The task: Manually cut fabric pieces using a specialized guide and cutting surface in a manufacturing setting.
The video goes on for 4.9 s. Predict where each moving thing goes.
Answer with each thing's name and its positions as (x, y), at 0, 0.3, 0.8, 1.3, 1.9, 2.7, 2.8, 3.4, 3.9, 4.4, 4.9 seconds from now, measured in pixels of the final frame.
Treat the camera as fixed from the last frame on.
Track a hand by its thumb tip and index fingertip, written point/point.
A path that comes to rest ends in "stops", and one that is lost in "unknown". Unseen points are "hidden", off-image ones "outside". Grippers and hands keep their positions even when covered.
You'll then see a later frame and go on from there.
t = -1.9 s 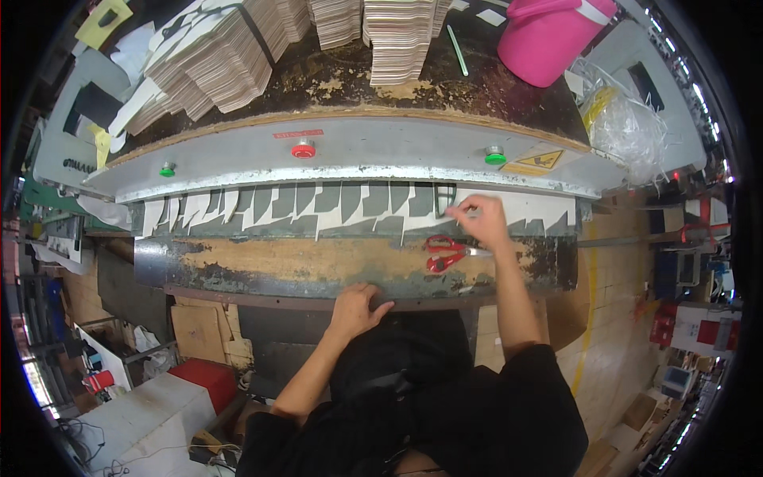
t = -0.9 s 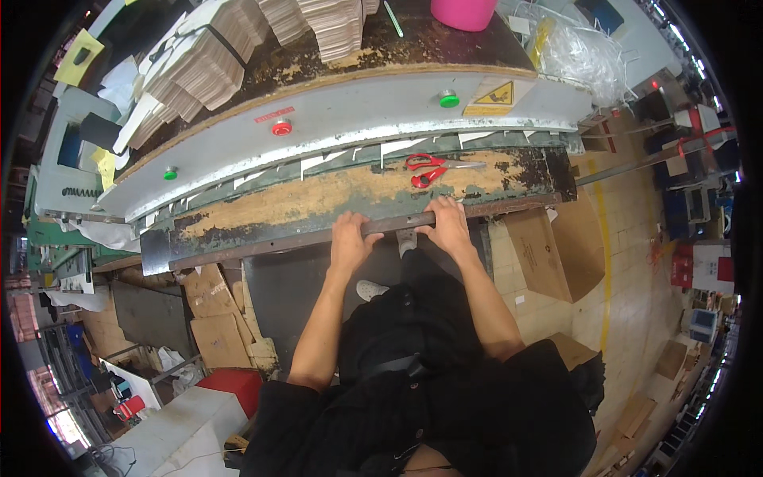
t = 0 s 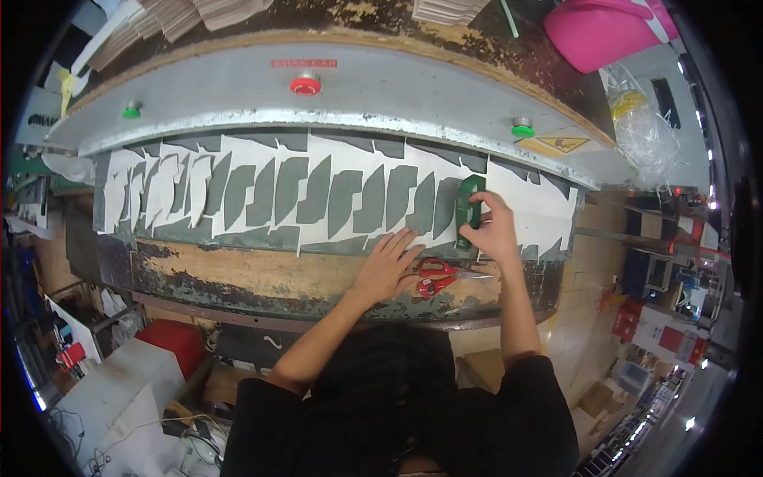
green metal cutting die: (470, 211) (476, 218) (475, 217) (480, 211) hidden hidden hidden (480, 211) (484, 274) (495, 270) (516, 214)
worn sliding cutting table: (328, 272) (328, 272) (328, 272) (328, 272) (350, 240) (356, 215) (355, 216) (332, 272) stops
stack of white cut fabric pieces: hidden hidden hidden hidden hidden hidden hidden hidden (464, 286) (281, 213) (445, 230)
left hand: (420, 279)/(423, 245) (422, 287)/(426, 255) (452, 288)/(456, 241) (451, 285)/(459, 240) (392, 311)/(380, 297) (394, 306)/(384, 290) (393, 308)/(383, 292) (387, 309)/(372, 311) (438, 300)/(430, 290) (275, 198)/(265, 197) (429, 248)/(420, 229)
right hand: (466, 227)/(471, 205) (487, 243)/(481, 235) (471, 247)/(479, 240) (474, 243)/(484, 235) (488, 217)/(495, 215) (446, 305)/(457, 292) (445, 307)/(456, 294) (485, 220)/(477, 214) (484, 282)/(475, 277) (491, 257)/(487, 268) (489, 241)/(501, 218)

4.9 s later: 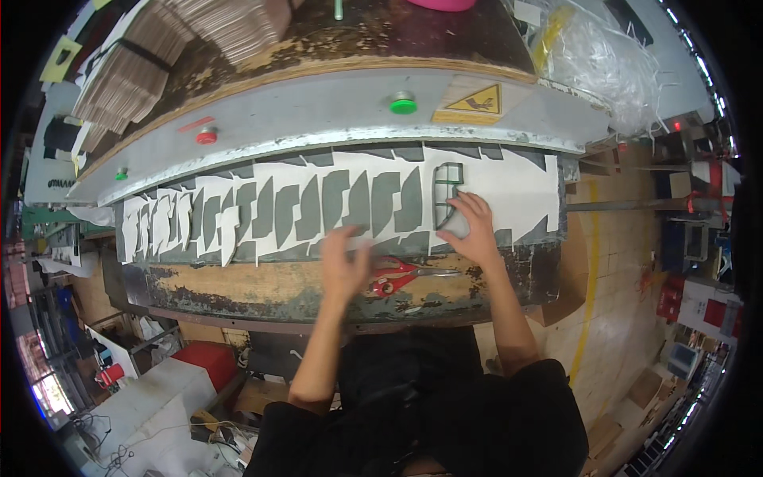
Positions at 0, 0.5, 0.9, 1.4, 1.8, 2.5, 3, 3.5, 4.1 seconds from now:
green metal cutting die: (447, 194) (445, 191) (444, 192) (440, 169) hidden hidden (448, 193) (440, 240) (456, 229)
worn sliding cutting table: (322, 278) (322, 278) (322, 278) (318, 248) (324, 214) (328, 240) (321, 291) stops
left hand: (365, 244)/(353, 227) (438, 257)/(422, 214) (439, 257)/(425, 211) (422, 136)/(406, 152) (401, 246)/(388, 245) (398, 289)/(387, 274) (425, 258)/(419, 224) (426, 277)/(421, 246) (455, 287)/(442, 238)
right hand: (441, 228)/(451, 201) (430, 231)/(440, 199) (433, 228)/(442, 195) (447, 288)/(455, 273) (465, 274)/(472, 254) (465, 280)/(478, 262) (433, 216)/(446, 182) (477, 251)/(470, 246) (460, 261)/(466, 253)

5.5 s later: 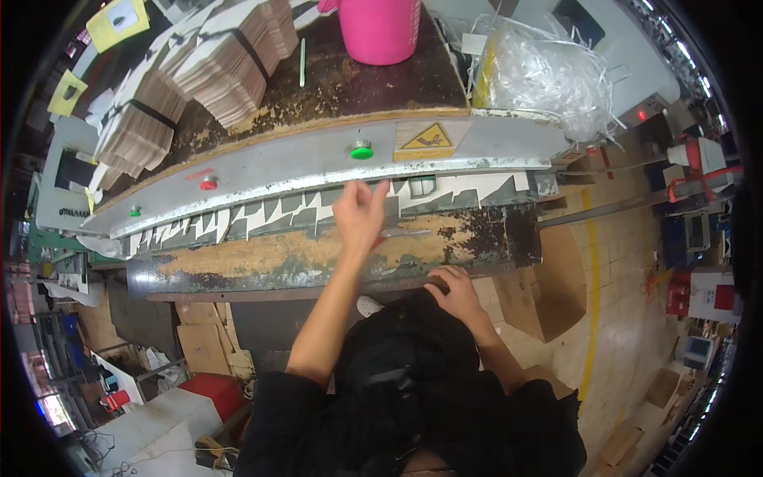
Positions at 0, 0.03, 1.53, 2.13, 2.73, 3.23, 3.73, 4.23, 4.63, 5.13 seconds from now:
green metal cutting die: (422, 186) (422, 186) (408, 192) (428, 196) (429, 192) (444, 174) (443, 174) (441, 174) (440, 174) (453, 202)
worn sliding cutting table: (312, 253) (314, 252) (305, 277) (305, 277) (305, 277) (317, 245) (325, 232) (329, 238) (321, 248) (321, 248)
left hand: (384, 173)/(369, 188) (389, 196)/(375, 209) (405, 260)/(396, 225) (433, 259)/(420, 222) (433, 258)/(420, 221) (355, 150)/(341, 161) (417, 275)/(407, 258) (411, 280)/(403, 265) (433, 246)/(427, 223) (433, 251)/(429, 234)
right hand: (429, 285)/(434, 276) (430, 285)/(435, 275) (431, 211)/(427, 195) (434, 238)/(435, 212) (429, 238)/(432, 211) (450, 283)/(453, 269) (467, 271)/(474, 252) (461, 275)/(472, 257) (428, 200)/(444, 177) (467, 221)/(461, 217)

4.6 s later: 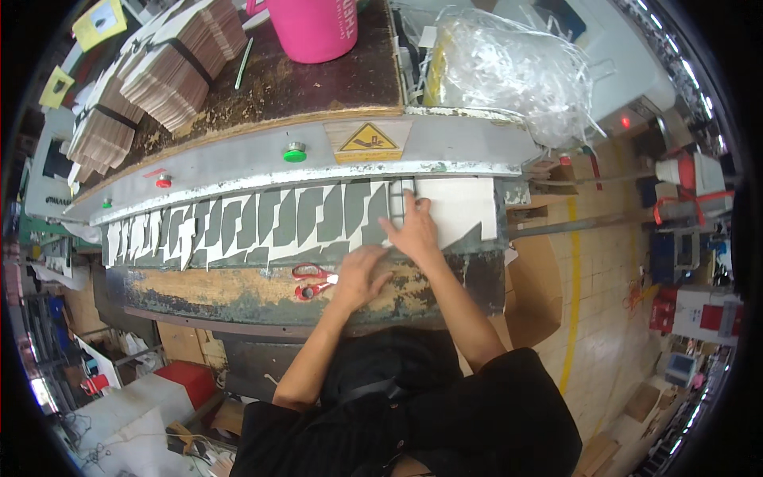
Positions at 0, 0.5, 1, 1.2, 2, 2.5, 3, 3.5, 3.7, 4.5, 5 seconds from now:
green metal cutting die: (402, 200) (415, 230) (413, 229) (413, 230) (422, 203) (421, 206) (421, 210) (420, 213) (421, 226) (447, 236) (443, 215)
worn sliding cutting table: (274, 285) (274, 285) (274, 285) (274, 285) (274, 278) (277, 262) (265, 251) (265, 292) stops
left hand: (389, 276)/(384, 252) (390, 277)/(387, 260) (405, 284)/(396, 250) (406, 284)/(399, 253) (289, 165)/(276, 179) (377, 293)/(367, 280) (372, 291)/(360, 275) (403, 272)/(396, 243) (408, 276)/(403, 245) (289, 239)/(262, 228) (438, 276)/(430, 235)
right hand: (389, 223)/(409, 198) (430, 247)/(424, 242) (418, 258)/(426, 251) (419, 261)/(428, 254) (415, 293)/(424, 272) (443, 293)/(445, 279) (432, 285)/(437, 270) (439, 224)/(425, 214) (430, 226)/(418, 223) (433, 229)/(443, 229) (441, 250)/(445, 222)

